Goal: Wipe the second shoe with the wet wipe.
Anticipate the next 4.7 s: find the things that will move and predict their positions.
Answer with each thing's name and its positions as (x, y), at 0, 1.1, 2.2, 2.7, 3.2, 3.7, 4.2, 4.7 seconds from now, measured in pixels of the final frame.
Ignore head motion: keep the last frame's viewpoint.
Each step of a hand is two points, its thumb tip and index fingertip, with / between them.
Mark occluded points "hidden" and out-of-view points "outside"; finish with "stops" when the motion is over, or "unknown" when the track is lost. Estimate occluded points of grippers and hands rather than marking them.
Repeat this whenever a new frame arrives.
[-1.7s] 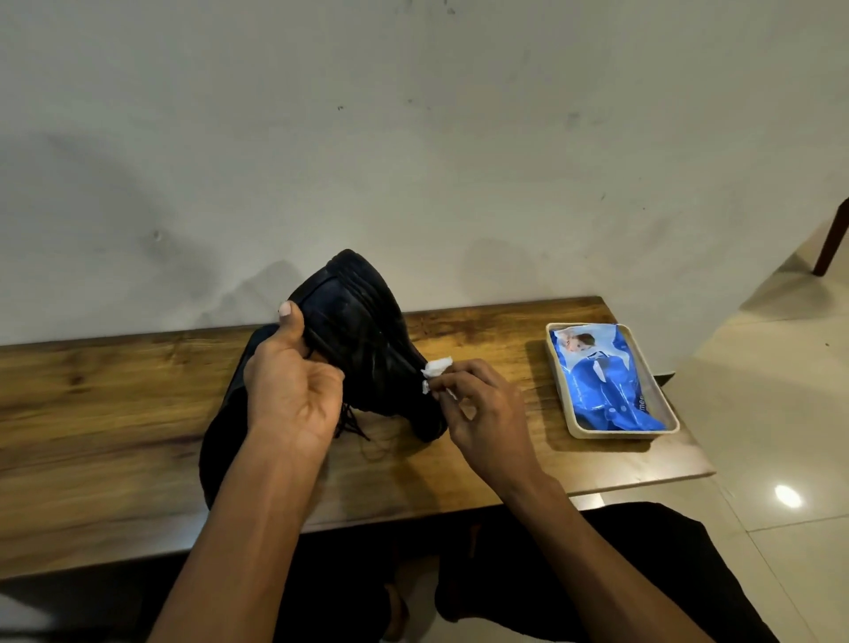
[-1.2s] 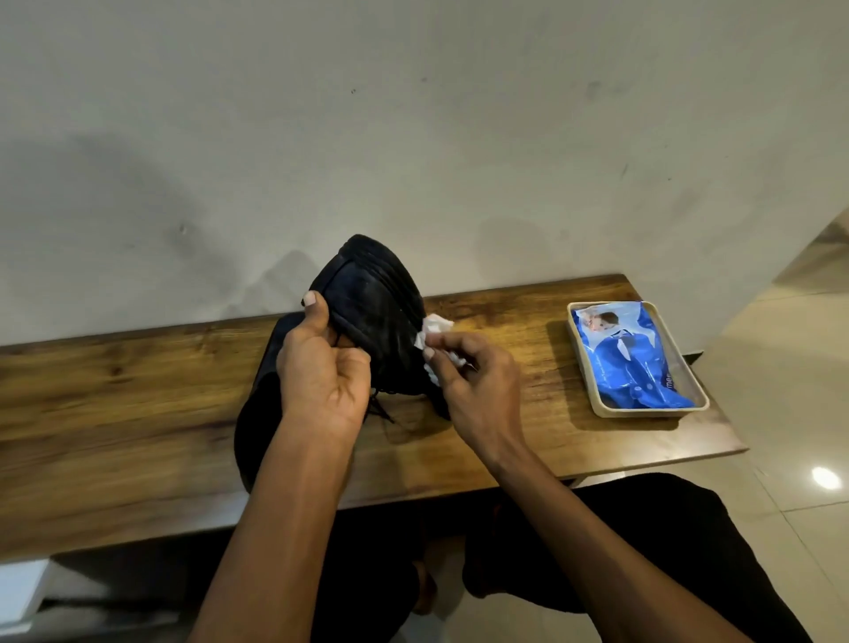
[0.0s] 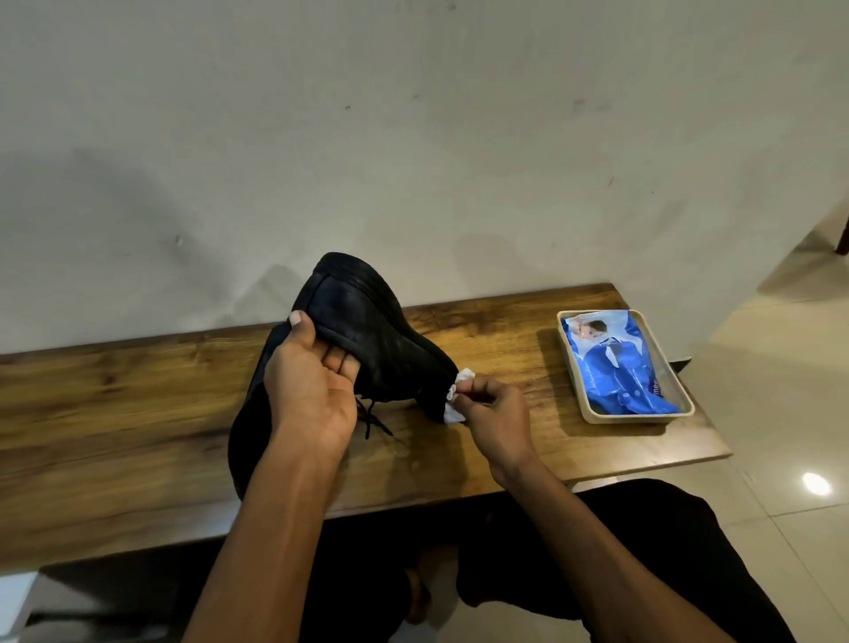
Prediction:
black leather lace-up shoe: (371, 338) (338, 372) (332, 372) (331, 381) (340, 387) (365, 389) (374, 387) (383, 367)
crumpled white wet wipe: (458, 395) (473, 359) (389, 374) (373, 370) (385, 365) (436, 349) (399, 373) (371, 402)
left hand: (308, 309)/(332, 301) (221, 320)/(231, 346) (227, 316)/(257, 350) (243, 321)/(278, 344) (296, 315)/(314, 352) (319, 323)/(350, 343) (357, 314)/(371, 357) (342, 325)/(365, 340)
right hand: (454, 398)/(453, 392) (478, 378)/(464, 351) (415, 394)/(400, 369) (407, 391)/(388, 362) (418, 382)/(396, 356) (459, 362)/(437, 338) (432, 387)/(410, 367) (399, 410)/(377, 399)

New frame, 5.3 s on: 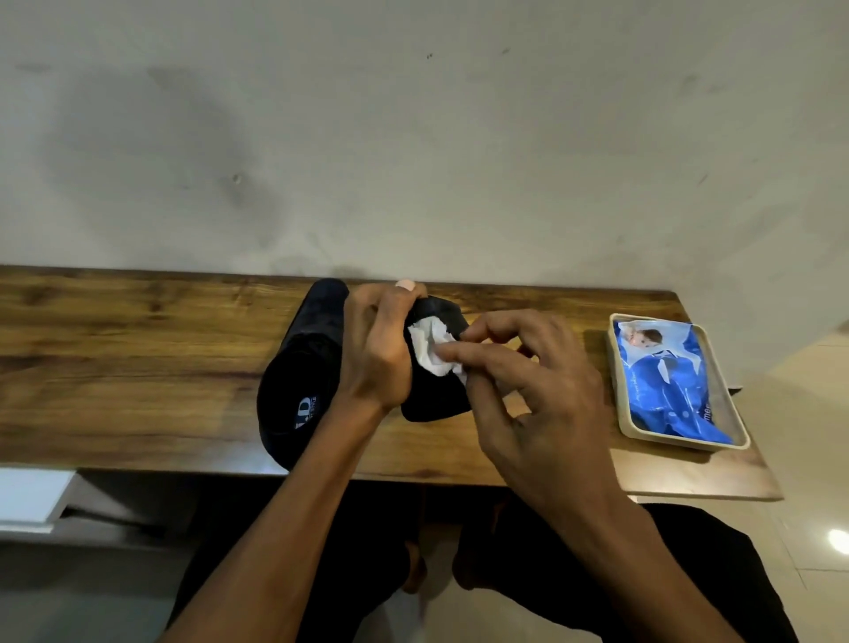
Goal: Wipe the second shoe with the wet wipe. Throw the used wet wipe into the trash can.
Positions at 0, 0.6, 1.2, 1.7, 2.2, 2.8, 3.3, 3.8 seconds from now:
black leather lace-up shoe: (432, 371) (443, 373) (443, 373) (457, 359) (459, 355) (440, 350) (434, 366) (439, 369)
black leather lace-up shoe: (302, 374) (302, 374) (302, 374) (302, 374) (302, 374) (302, 374) (306, 373) (344, 373)
crumpled white wet wipe: (431, 345) (447, 356) (453, 348) (490, 376) (495, 388) (459, 399) (469, 393) (483, 394)
left hand: (413, 279)/(416, 337) (404, 269)/(434, 332) (428, 279)/(427, 346) (459, 301)/(427, 362) (519, 434)/(457, 417) (460, 455)/(426, 431) (276, 382)/(252, 366) (312, 392)/(321, 378)
right hand: (472, 359)/(448, 339) (498, 363)/(469, 351) (478, 340)/(472, 341) (505, 367)/(496, 352) (507, 371)/(497, 353) (455, 382)/(450, 374) (451, 380)/(474, 353) (471, 384)/(473, 372)

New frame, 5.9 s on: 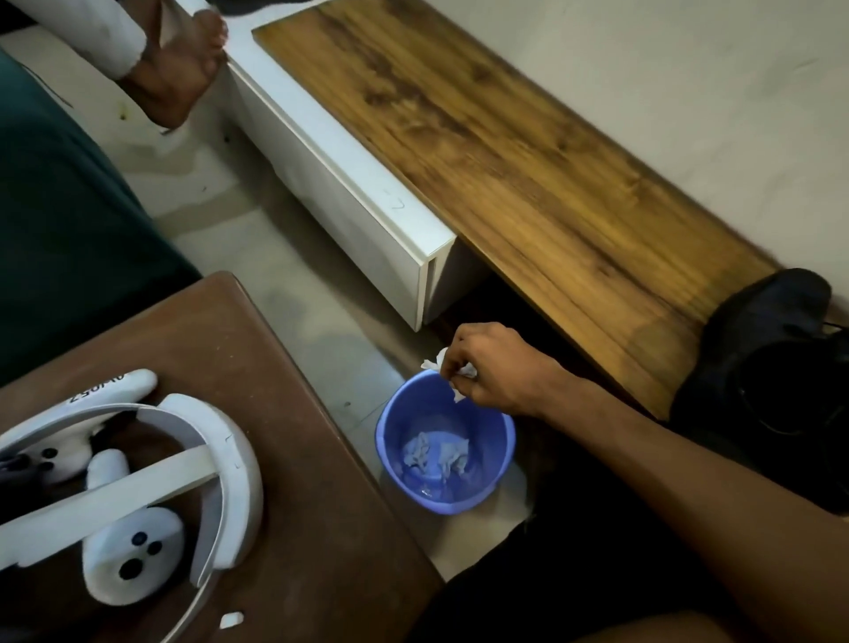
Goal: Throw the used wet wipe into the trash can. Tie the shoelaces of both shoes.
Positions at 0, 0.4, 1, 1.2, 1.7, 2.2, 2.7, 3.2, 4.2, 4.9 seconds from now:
black leather lace-up shoe: (769, 384) (769, 384) (769, 384) (769, 384) (769, 384) (762, 366) (771, 369) (798, 368) (775, 366) (754, 368)
crumpled white wet wipe: (451, 370) (430, 441) (430, 441) hidden hidden hidden hidden hidden hidden hidden
right hand: (452, 376)/(441, 369) (459, 361)/(453, 347) (788, 337)/(787, 327) outside outside (820, 364)/(832, 346) (841, 362)/outside outside outside (843, 336)/(843, 352)

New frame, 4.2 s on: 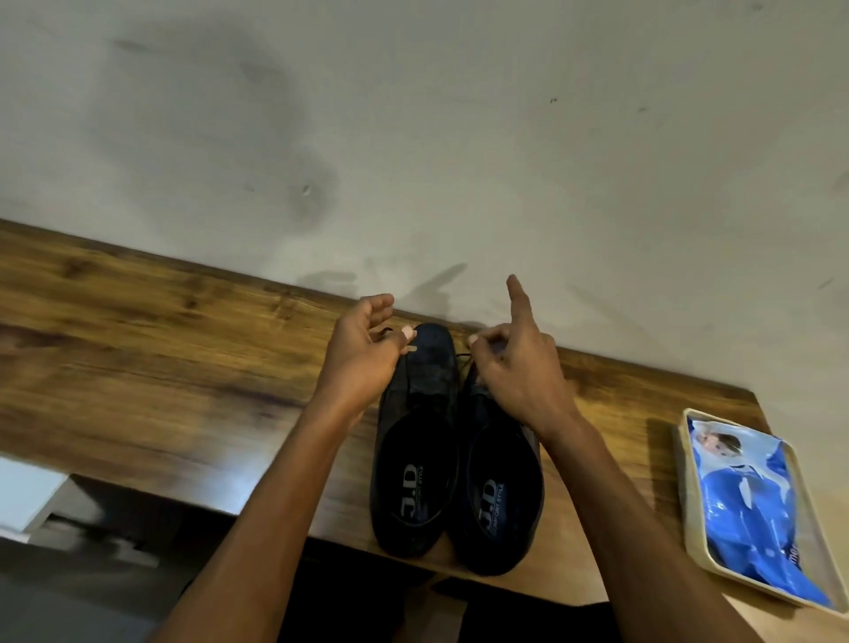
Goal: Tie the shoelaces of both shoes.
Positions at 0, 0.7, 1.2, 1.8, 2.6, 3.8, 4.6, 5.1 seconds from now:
left hand: (408, 329)/(396, 299) (416, 383)/(398, 389) (434, 352)/(433, 356) (423, 372)/(430, 373) (419, 372)/(421, 380) (413, 374)/(413, 381) (428, 377)/(382, 409) (409, 383)/(395, 399)
right hand: (474, 339)/(507, 275) (445, 383)/(454, 395) (428, 376)/(425, 371) (430, 362)/(423, 377) (426, 386)/(417, 380) (492, 370)/(520, 399) (445, 371)/(485, 411) (440, 384)/(464, 415)

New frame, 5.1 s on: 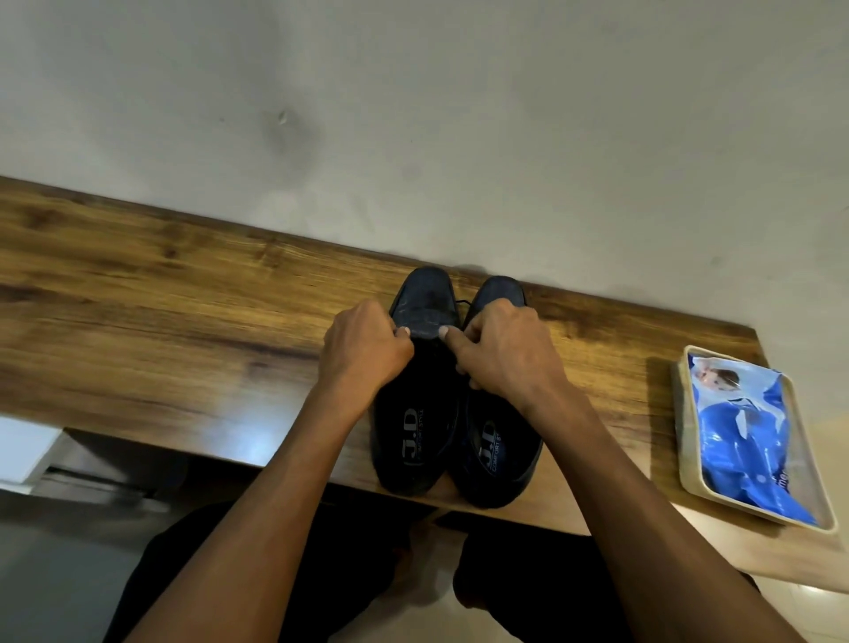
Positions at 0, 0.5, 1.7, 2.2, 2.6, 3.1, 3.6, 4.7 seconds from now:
left hand: (406, 327)/(392, 343) (394, 316)/(399, 329) (387, 300)/(380, 282) (426, 290)/(428, 272) (435, 329)/(434, 313) (427, 326)/(427, 330) (416, 330)/(425, 330) (390, 322)/(386, 328)
right hand: (438, 326)/(463, 357) (456, 336)/(456, 343) (428, 325)/(425, 318) (429, 324)/(427, 320) (431, 316)/(431, 322) (433, 311)/(440, 310) (426, 334)/(429, 330) (466, 367)/(470, 368)

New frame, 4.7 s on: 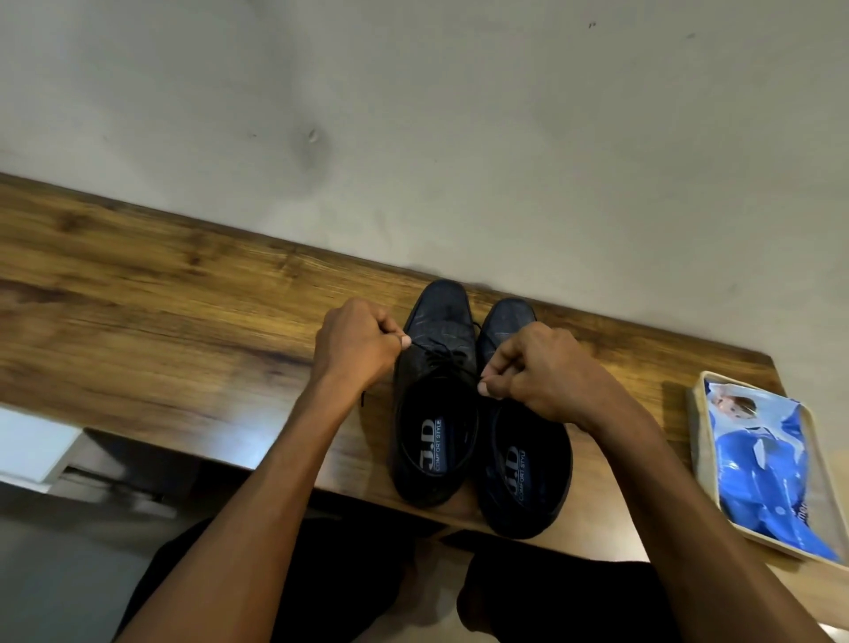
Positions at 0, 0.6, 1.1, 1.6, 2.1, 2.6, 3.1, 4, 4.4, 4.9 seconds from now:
left hand: (409, 336)/(405, 342) (410, 328)/(406, 339) (406, 329)/(402, 337) (406, 321)/(405, 328) (448, 360)/(451, 362) (432, 364)/(439, 362) (436, 369)/(432, 366) (425, 374)/(411, 392) (450, 357)/(458, 369) (458, 355)/(465, 370)
right hand: (483, 384)/(488, 385) (490, 364)/(494, 370) (494, 395)/(503, 399) (493, 398)/(503, 401) (455, 321)/(456, 348) (436, 342)/(438, 338) (424, 351)/(422, 346) (488, 363)/(471, 361) (453, 381)/(461, 394) (470, 347)/(469, 366)

